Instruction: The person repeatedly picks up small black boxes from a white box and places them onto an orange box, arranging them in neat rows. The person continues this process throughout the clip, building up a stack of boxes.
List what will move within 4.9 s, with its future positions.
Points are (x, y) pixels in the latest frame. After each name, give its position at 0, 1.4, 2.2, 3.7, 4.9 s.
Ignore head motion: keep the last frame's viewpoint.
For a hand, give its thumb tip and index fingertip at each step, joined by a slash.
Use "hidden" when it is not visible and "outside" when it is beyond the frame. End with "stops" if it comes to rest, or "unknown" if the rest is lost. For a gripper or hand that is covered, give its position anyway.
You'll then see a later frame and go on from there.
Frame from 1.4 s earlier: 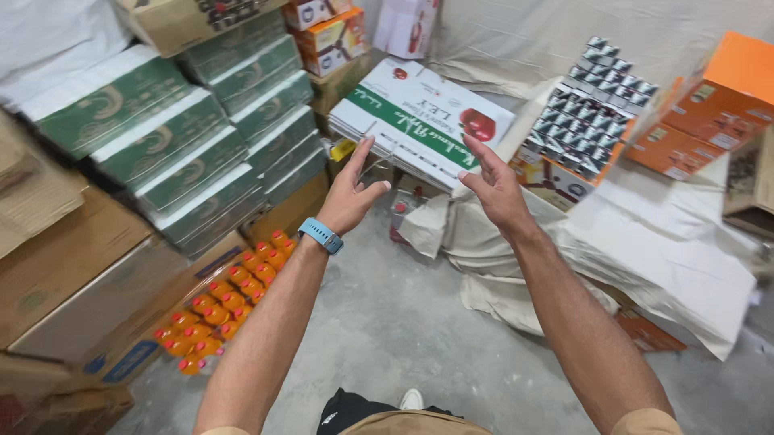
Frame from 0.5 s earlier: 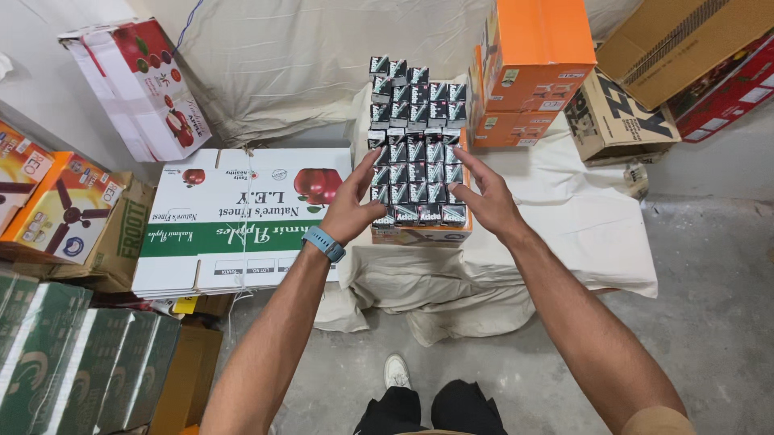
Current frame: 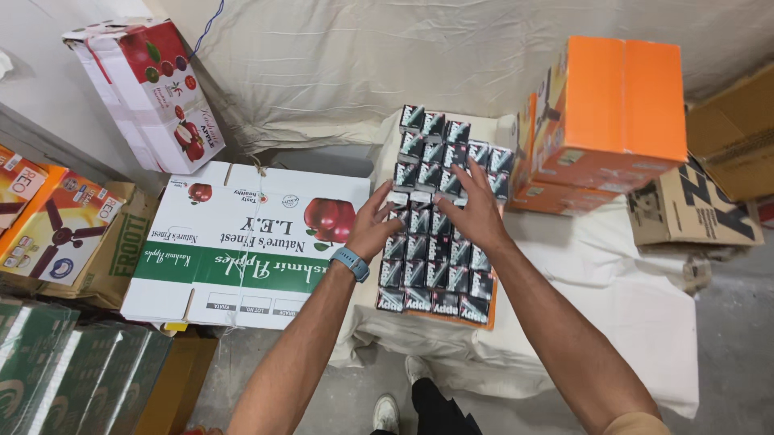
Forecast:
small black Appy juice carton: (411, 145) (284, 188) outside hidden hidden
left hand: (400, 224)/(391, 179) (289, 204)/(276, 195) outside unknown
right hand: (436, 195)/(453, 165) (298, 212)/(295, 154) outside unknown

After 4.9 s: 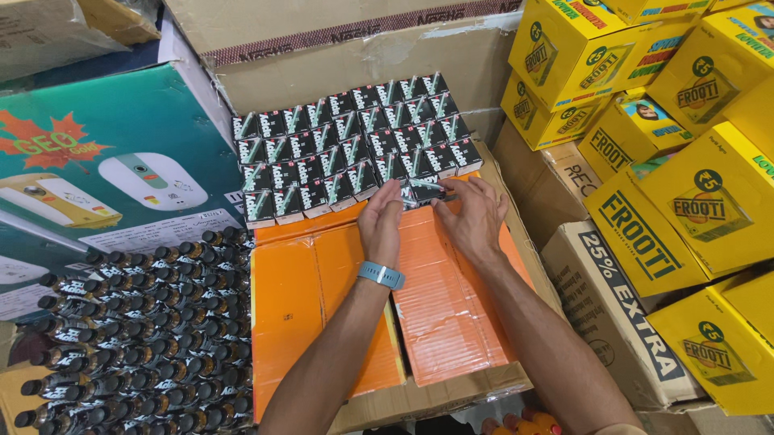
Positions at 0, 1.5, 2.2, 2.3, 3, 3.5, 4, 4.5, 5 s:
left hand: (401, 202)/(392, 179) (454, 355)/(505, 306) outside unknown
right hand: (436, 204)/(439, 184) (545, 397)/(591, 348) unknown

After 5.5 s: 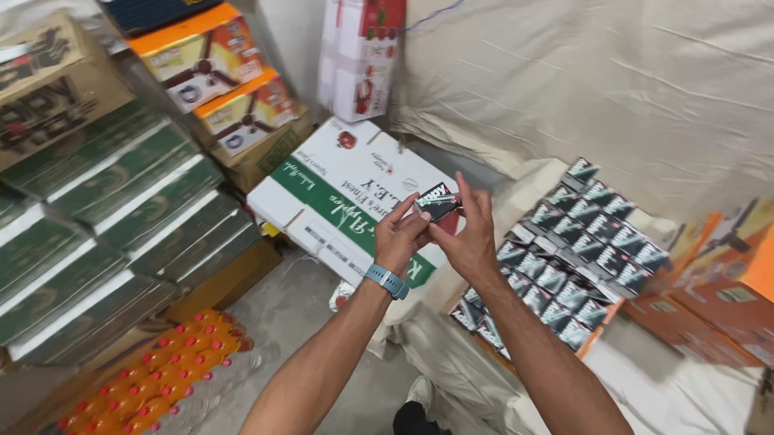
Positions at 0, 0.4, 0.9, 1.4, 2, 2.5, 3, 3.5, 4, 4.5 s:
small black Appy juice carton: (437, 202) (198, 283) outside outside outside outside outside outside outside outside
left hand: (428, 217)/(417, 195) (201, 294)/(187, 274) outside outside outside outside outside outside unknown
right hand: (432, 227)/(460, 175) (205, 307)/(196, 250) outside outside outside outside outside outside outside outside

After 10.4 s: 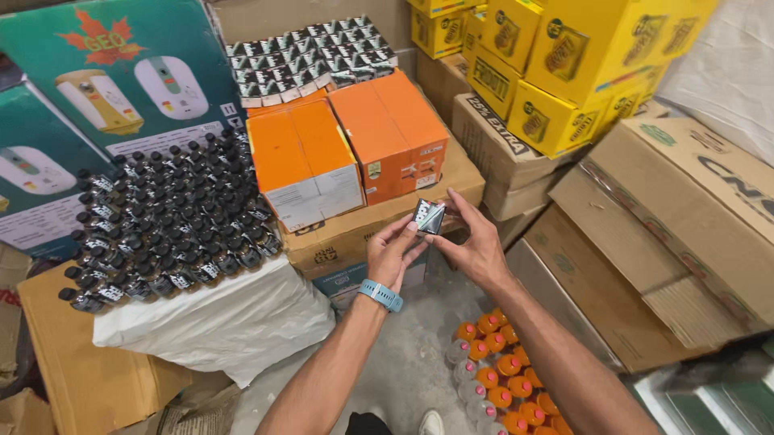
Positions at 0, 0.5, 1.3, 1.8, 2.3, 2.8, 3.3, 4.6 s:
small black Appy juice carton: (428, 216) (354, 139) (316, 93) (319, 94) (322, 91) (333, 94) (333, 94) hidden
left hand: (415, 222)/(413, 214) (349, 150)/(346, 148) (303, 89)/(294, 94) (309, 96)/(299, 97) (307, 95)/(305, 93) (322, 96)/(324, 71) (383, 173)/(412, 145) unknown
right hand: (426, 240)/(448, 189) (352, 161)/(369, 118) (327, 110)/(328, 91) (333, 102)/(332, 91) (337, 96)/(336, 83) (363, 83)/(379, 51) (424, 193)/(445, 164) unknown

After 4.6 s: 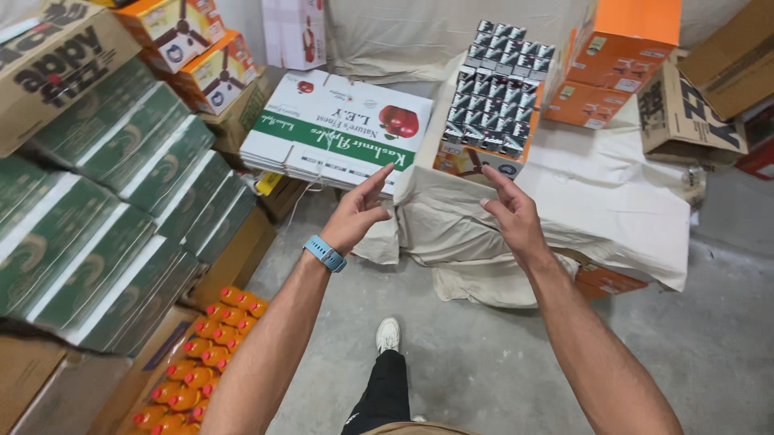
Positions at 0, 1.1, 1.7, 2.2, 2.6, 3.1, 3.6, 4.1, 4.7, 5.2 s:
small black Appy juice carton: (475, 53) (475, 53) (475, 53) (466, 50) (418, 32) (284, 102) (58, 342) outside outside hidden
left hand: (388, 217)/(392, 165) (468, 90)/(469, 68) (469, 97)/(455, 88) (460, 60)/(453, 58) (415, 46)/(406, 42) (286, 120)/(273, 118) (83, 358)/(60, 364) outside outside unknown
right hand: (484, 203)/(486, 166) (494, 81)/(506, 62) (476, 84)/(476, 62) (467, 71)/(468, 42) (424, 54)/(421, 23) (300, 121)/(280, 89) (104, 346)/(39, 330) outside outside unknown

